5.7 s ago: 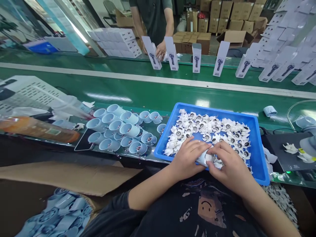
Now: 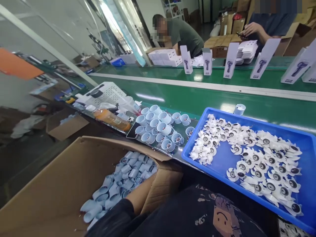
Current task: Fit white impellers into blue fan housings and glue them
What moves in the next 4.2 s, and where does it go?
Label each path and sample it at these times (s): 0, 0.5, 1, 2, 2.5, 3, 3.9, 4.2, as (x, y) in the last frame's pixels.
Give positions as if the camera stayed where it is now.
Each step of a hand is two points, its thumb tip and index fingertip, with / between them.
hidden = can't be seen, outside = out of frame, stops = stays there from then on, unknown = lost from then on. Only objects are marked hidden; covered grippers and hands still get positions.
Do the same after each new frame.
light blue fan housing: hidden hidden (209, 136) (289, 227) (281, 219) (214, 144) (211, 143) (215, 143)
white plastic impeller: hidden hidden hidden hidden hidden hidden (237, 166) (227, 159)

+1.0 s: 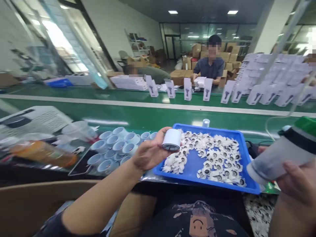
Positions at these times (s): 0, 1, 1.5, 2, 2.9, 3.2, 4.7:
light blue fan housing: (172, 140) (229, 187) (228, 186) (181, 149) (178, 149) (182, 149) (184, 131)
glue dispenser with green cap: (284, 153) (257, 150) (252, 151) (256, 147) stops
white plastic impeller: hidden hidden hidden hidden (205, 167) (197, 164) (184, 129)
left hand: (163, 139)/(172, 131) (241, 200)/(238, 184) (233, 201)/(233, 181) (187, 149)/(184, 140) (180, 147)/(182, 140) (192, 157)/(180, 142) (189, 138)/(187, 124)
right hand: (282, 162)/(281, 145) (308, 153)/(264, 121) (289, 152)/(263, 127) unknown

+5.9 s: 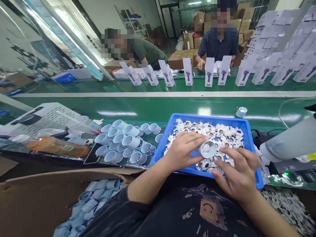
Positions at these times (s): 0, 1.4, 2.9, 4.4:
light blue fan housing: (207, 149) (203, 164) (295, 212) (205, 159)
glue dispenser with green cap: (292, 140) (292, 140) (292, 140) outside
white plastic impeller: (207, 149) (206, 165) hidden hidden
left hand: (207, 154)/(209, 142) (203, 172)/(212, 155) (185, 135)/(202, 133) (207, 166)/(212, 148)
right hand: (210, 170)/(210, 156) (207, 182)/(207, 164) (192, 166)/(192, 153) (313, 134)/outside

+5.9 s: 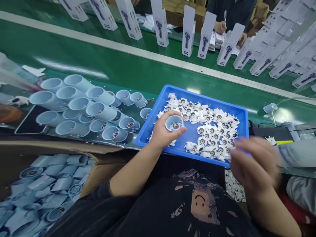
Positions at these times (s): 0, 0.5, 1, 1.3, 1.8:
light blue fan housing: (174, 124) (182, 123) (187, 139) (193, 144) (193, 139)
white plastic impeller: hidden hidden (201, 135) (199, 141) (195, 139)
left hand: (186, 128)/(178, 116) (189, 131)/(181, 113) (188, 146)/(194, 127) (196, 147)/(200, 134) (201, 146)/(200, 131)

